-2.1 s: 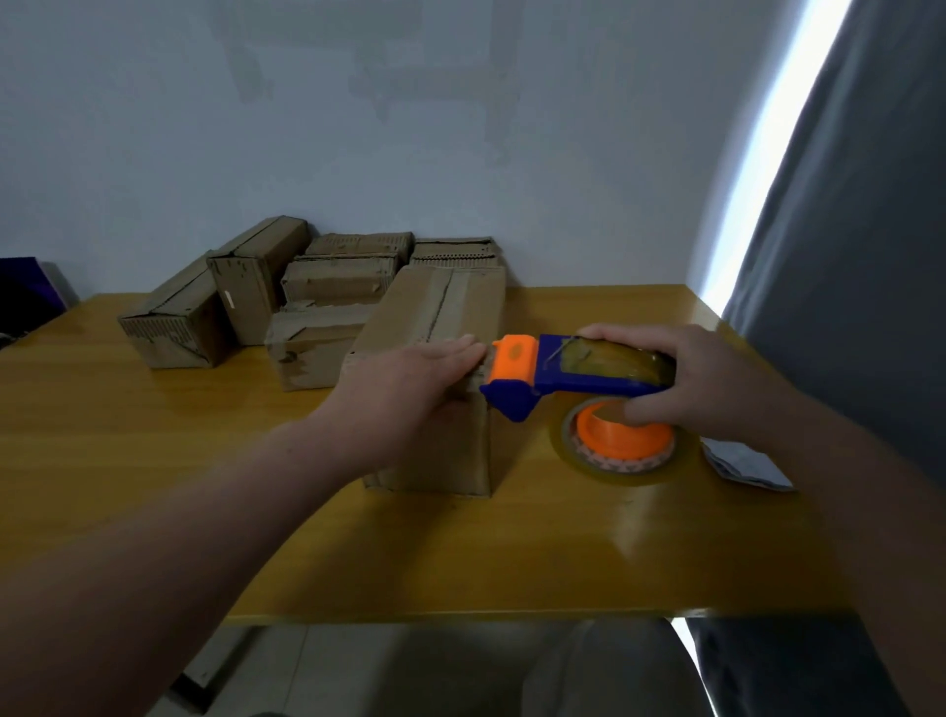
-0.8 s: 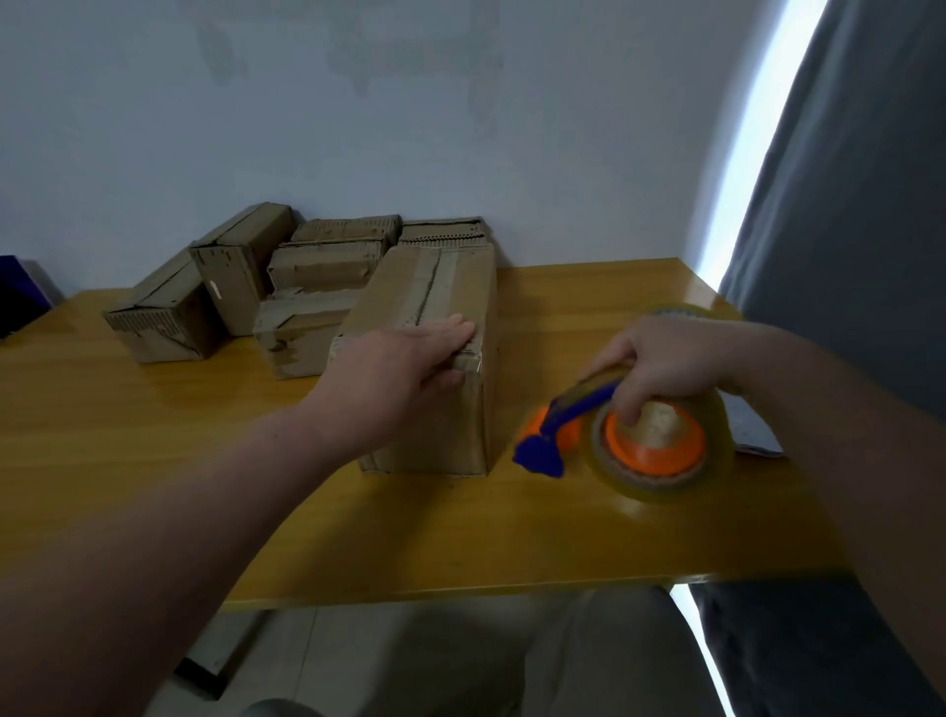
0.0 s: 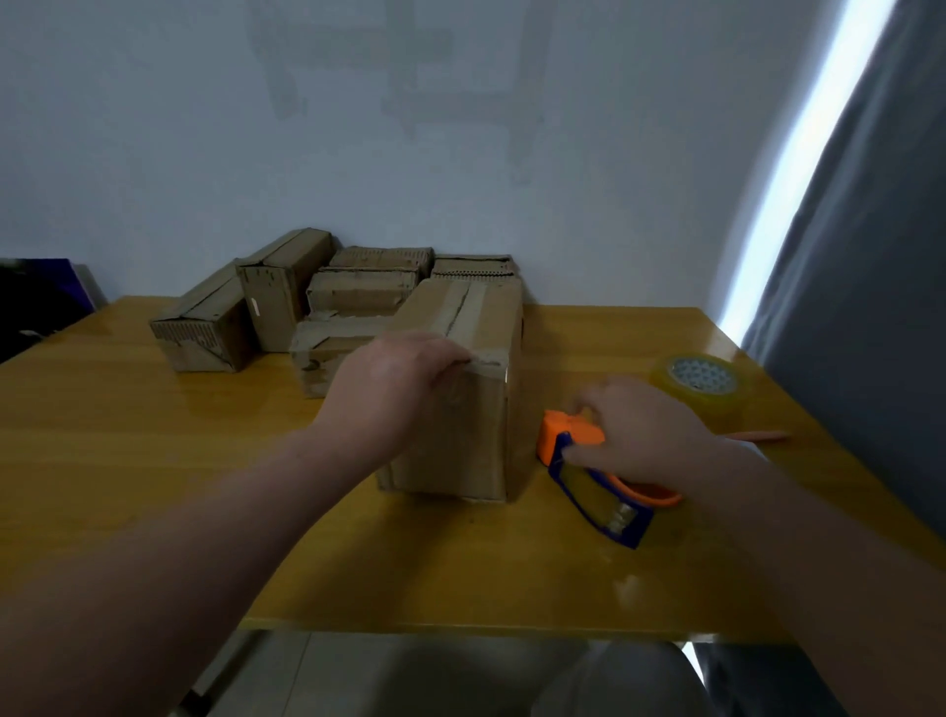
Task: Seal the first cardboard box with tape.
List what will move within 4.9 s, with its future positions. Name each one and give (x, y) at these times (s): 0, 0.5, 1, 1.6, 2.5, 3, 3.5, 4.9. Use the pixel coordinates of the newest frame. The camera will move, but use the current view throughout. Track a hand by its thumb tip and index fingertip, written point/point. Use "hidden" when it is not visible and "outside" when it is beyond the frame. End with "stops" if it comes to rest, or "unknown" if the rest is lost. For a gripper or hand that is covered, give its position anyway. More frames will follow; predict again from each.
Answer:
large cardboard box with small white sticker: (455, 381) (432, 378) (439, 374) (434, 377) (428, 372) (389, 359) (428, 413) (458, 415)
left hand: (451, 363)/(470, 352) (461, 214)/(464, 214) (470, 312)/(483, 270) (469, 316)/(490, 273) (408, 277)/(396, 218) (341, 249)/(356, 224) (378, 357)/(379, 343) (404, 470)/(415, 376)
right hand: (557, 443)/(559, 400) (489, 274)/(473, 256) (508, 268)/(493, 270) (500, 240)/(498, 263) (514, 216)/(543, 284) (481, 204)/(506, 284) (478, 313)/(469, 330) (500, 534)/(428, 424)

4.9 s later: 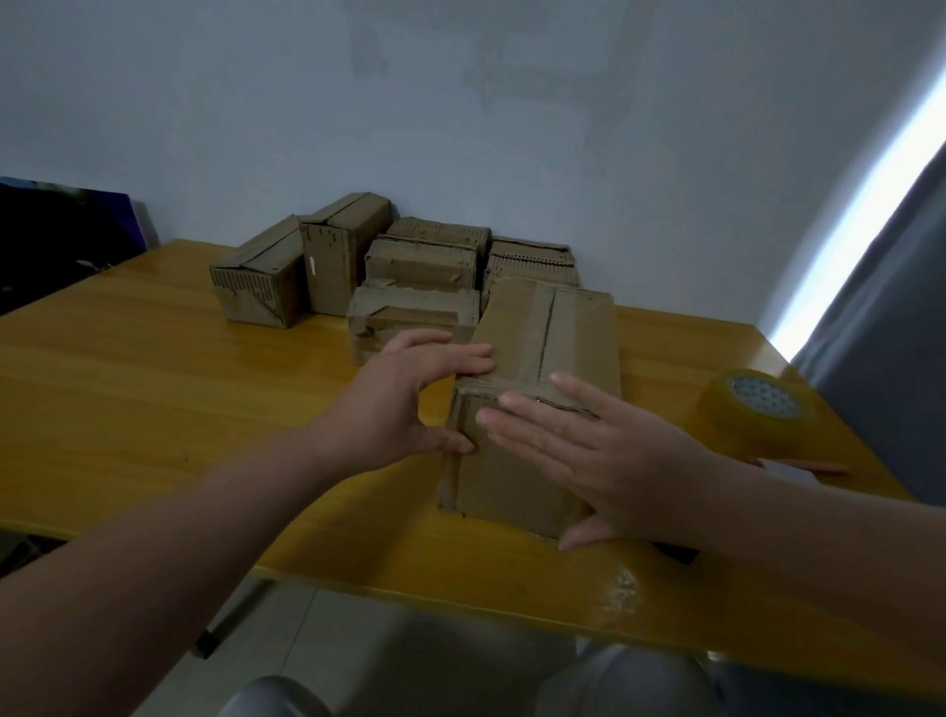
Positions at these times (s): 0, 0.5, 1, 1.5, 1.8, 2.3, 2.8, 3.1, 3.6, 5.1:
large cardboard box with small white sticker: (532, 402) (531, 402) (537, 402) (546, 401) (537, 392) (523, 390) (518, 406) (536, 441) (509, 441) (576, 390)
orange and blue tape dispenser: (674, 548) (674, 548) (674, 548) (674, 548) (674, 548) (653, 482) (705, 409) (701, 366) (684, 389) (694, 304)
left hand: (471, 450)/(493, 356) (471, 447)/(492, 360) (464, 445)/(493, 356) (476, 443)/(504, 356) (466, 423)/(496, 344) (604, 373)/(529, 300) (552, 412)/(516, 336) (464, 428)/(570, 343) (448, 394)/(497, 310) (535, 380)/(579, 337)
right hand: (559, 527)/(501, 407) (498, 480)/(459, 364) (507, 518)/(458, 410) (581, 525)/(535, 442) (606, 453)/(583, 451) (636, 478)/(644, 440) (705, 365)/(714, 361) (715, 313)/(712, 309) (699, 328)/(689, 327) (700, 289)/(702, 231)

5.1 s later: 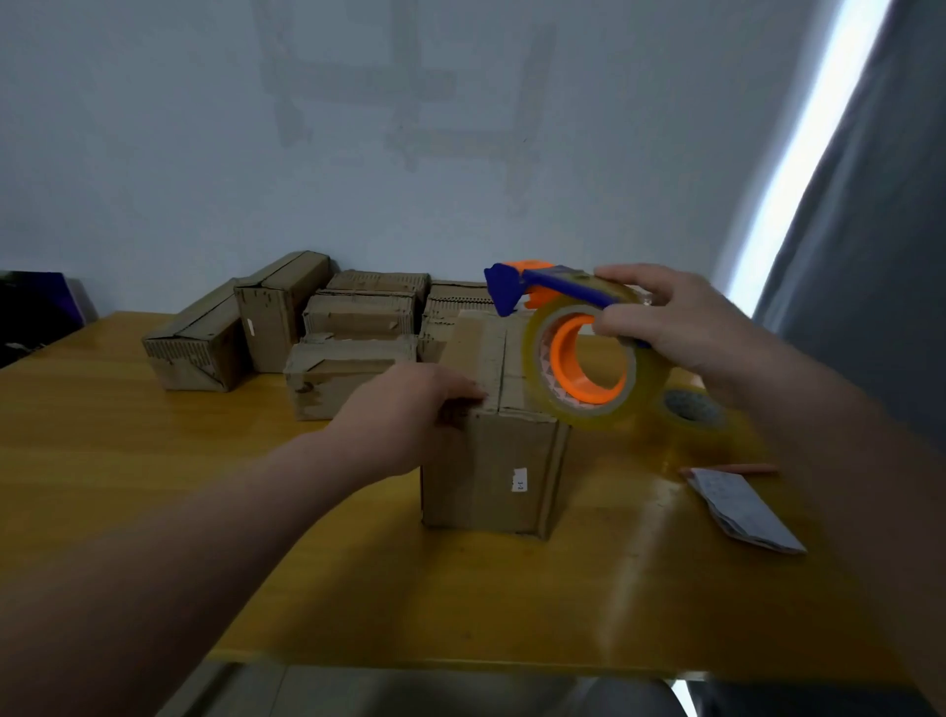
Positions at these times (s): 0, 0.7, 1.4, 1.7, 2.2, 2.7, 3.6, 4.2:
orange and blue tape dispenser: (579, 337) (587, 333) (639, 393) (627, 395) (623, 413) (608, 420) (661, 445) (684, 470)
left hand: (456, 420)/(494, 375) (483, 324)/(485, 328) (398, 381)/(397, 401) (395, 391)/(398, 415) (418, 417)/(419, 456) (446, 444)/(410, 363) (453, 433)/(474, 365) (515, 434)/(541, 385)
right hand: (583, 323)/(583, 270) (601, 353)/(569, 257) (640, 396)/(583, 323) (630, 402)/(573, 331) (635, 420)/(586, 348) (629, 443)/(585, 352) (669, 455)/(622, 375) (655, 487)/(627, 389)

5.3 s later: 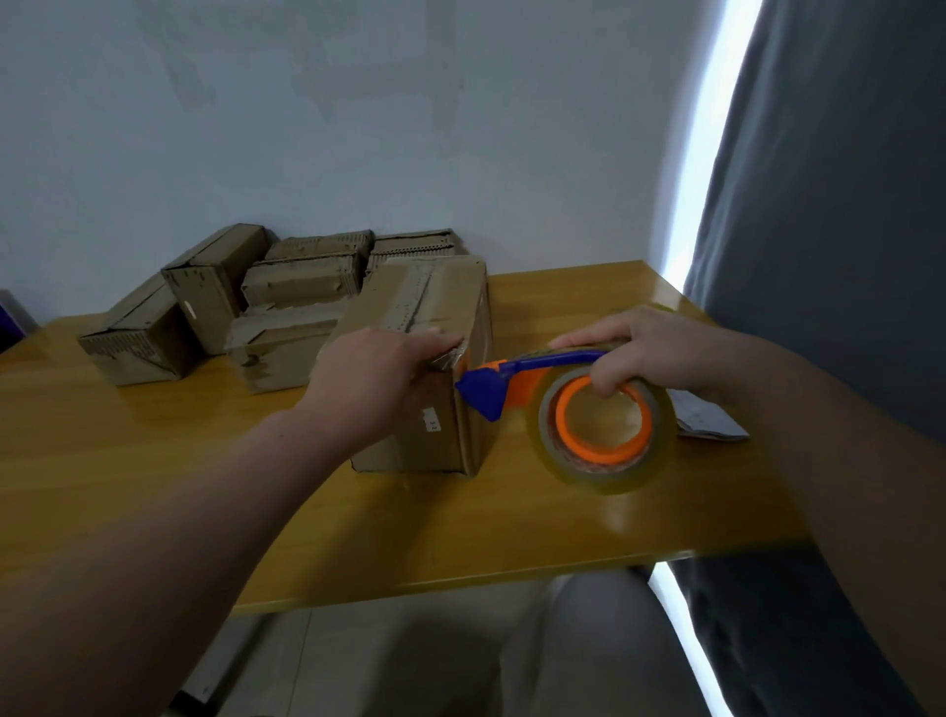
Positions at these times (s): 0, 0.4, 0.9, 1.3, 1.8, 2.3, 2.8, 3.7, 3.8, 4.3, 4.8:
large cardboard box with small white sticker: (417, 364) (413, 366) (411, 367) (406, 369) (407, 367) (406, 367) (383, 350) (389, 386) stops
orange and blue tape dispenser: (579, 409) (587, 413) (527, 445) (474, 450) stops
left hand: (444, 359)/(468, 309) (440, 354)/(467, 315) (440, 352)/(453, 337) (409, 377)/(432, 336) (406, 372)/(424, 337) (403, 364)/(423, 335) (352, 322)/(266, 247) (328, 341)/(319, 316) (331, 373)/(329, 357) (342, 392)/(341, 388) (340, 414)/(354, 359)
right hand: (583, 392)/(538, 354) (573, 398)/(561, 339) (513, 410)/(514, 360) (450, 381)/(439, 338) (437, 378)/(444, 347) (429, 356)/(439, 347) (438, 218)/(433, 234) (447, 283)/(451, 307) (441, 315)/(450, 340) (407, 416)/(371, 332) (427, 459)/(383, 365)

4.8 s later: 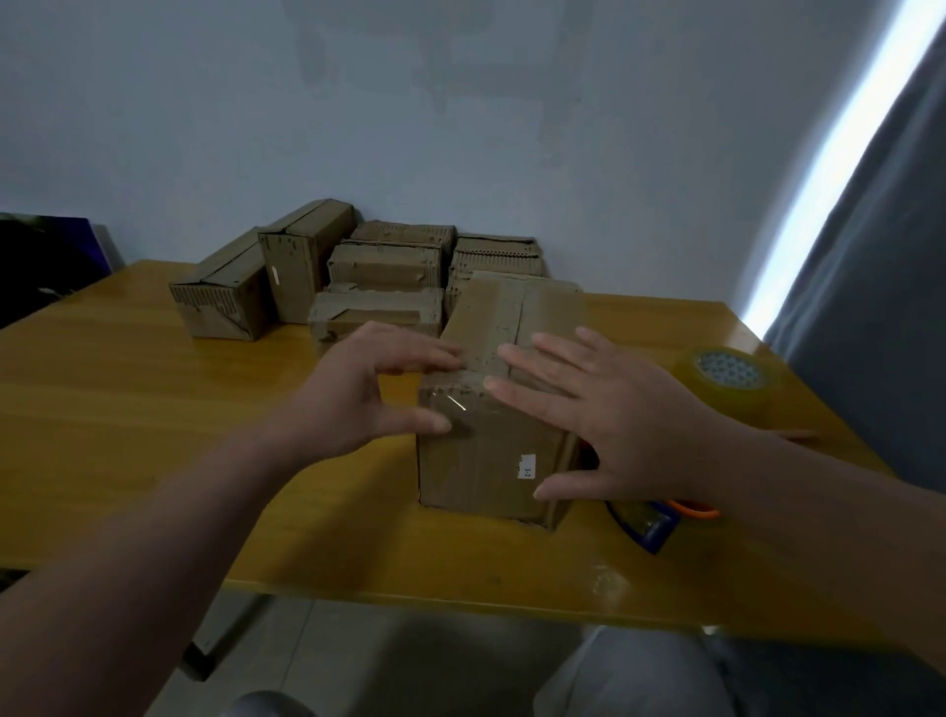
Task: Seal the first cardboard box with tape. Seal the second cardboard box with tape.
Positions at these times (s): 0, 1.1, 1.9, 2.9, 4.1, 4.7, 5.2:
large cardboard box with small white sticker: (500, 399) (494, 399) (502, 403) (500, 398) (694, 276) stops
orange and blue tape dispenser: (655, 514) (655, 514) (655, 514) (655, 514) (655, 514) (655, 514) (703, 465)
small cardboard box: hidden hidden hidden hidden (511, 305) (514, 322) (495, 414)
left hand: (450, 417)/(465, 362) (435, 449)/(457, 344) (432, 441)/(461, 351) (419, 360)/(441, 336) (551, 317)/(547, 274) (529, 327)/(524, 299) (527, 414)/(511, 370)
right hand: (528, 481)/(493, 373) (477, 482)/(421, 377) (486, 490)/(432, 402) (408, 355)/(505, 323) (658, 265)/(675, 250) (595, 288)/(596, 289) (611, 507)/(634, 467)

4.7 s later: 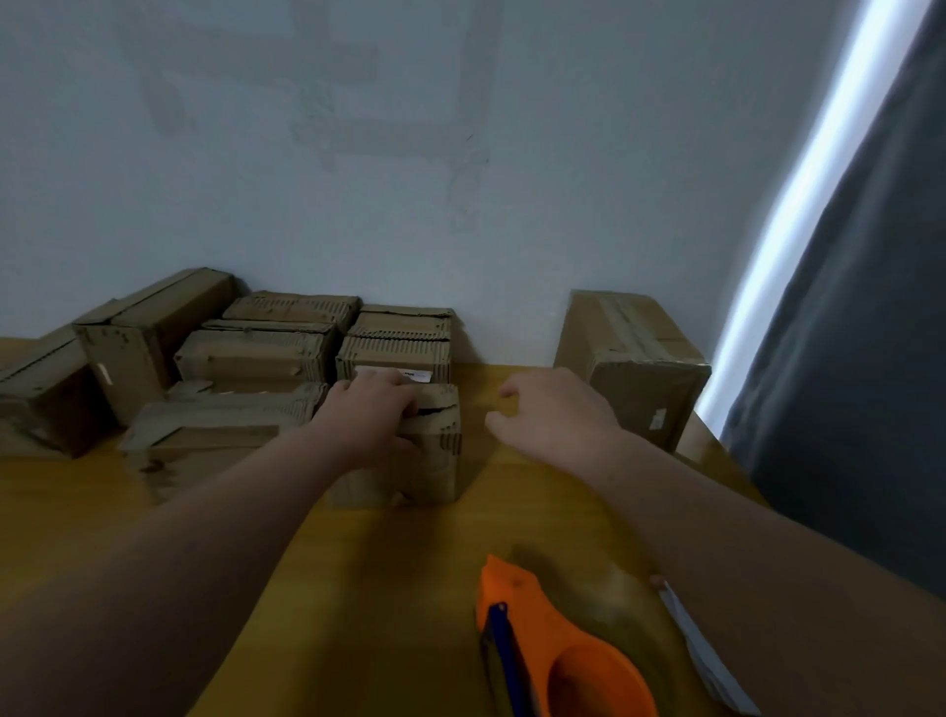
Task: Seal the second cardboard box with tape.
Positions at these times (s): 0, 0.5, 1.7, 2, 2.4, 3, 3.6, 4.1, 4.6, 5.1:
orange and blue tape dispenser: (562, 655) (542, 617) (450, 483) (463, 490) (477, 489) (529, 525) (508, 526) (515, 526) (497, 525) (481, 539)
small cardboard box: (393, 444) (317, 637) outside outside outside outside outside outside outside outside
left hand: (419, 443)/(418, 402) (377, 616)/(368, 534) outside/(375, 552) outside/(368, 561) (262, 509)/(295, 554) (207, 571)/(208, 591) (254, 593)/(246, 636) (242, 597)/(275, 560) outside/(324, 552) outside/(367, 590)
right hand: (489, 403)/(497, 397) outside/(531, 684) (406, 621)/(406, 484) (417, 629)/(422, 487) (432, 643)/(425, 494) (457, 655)/(400, 538) (405, 615)/(357, 520) (423, 620)/(373, 519) (409, 621)/(373, 508) (402, 691)/(373, 529)

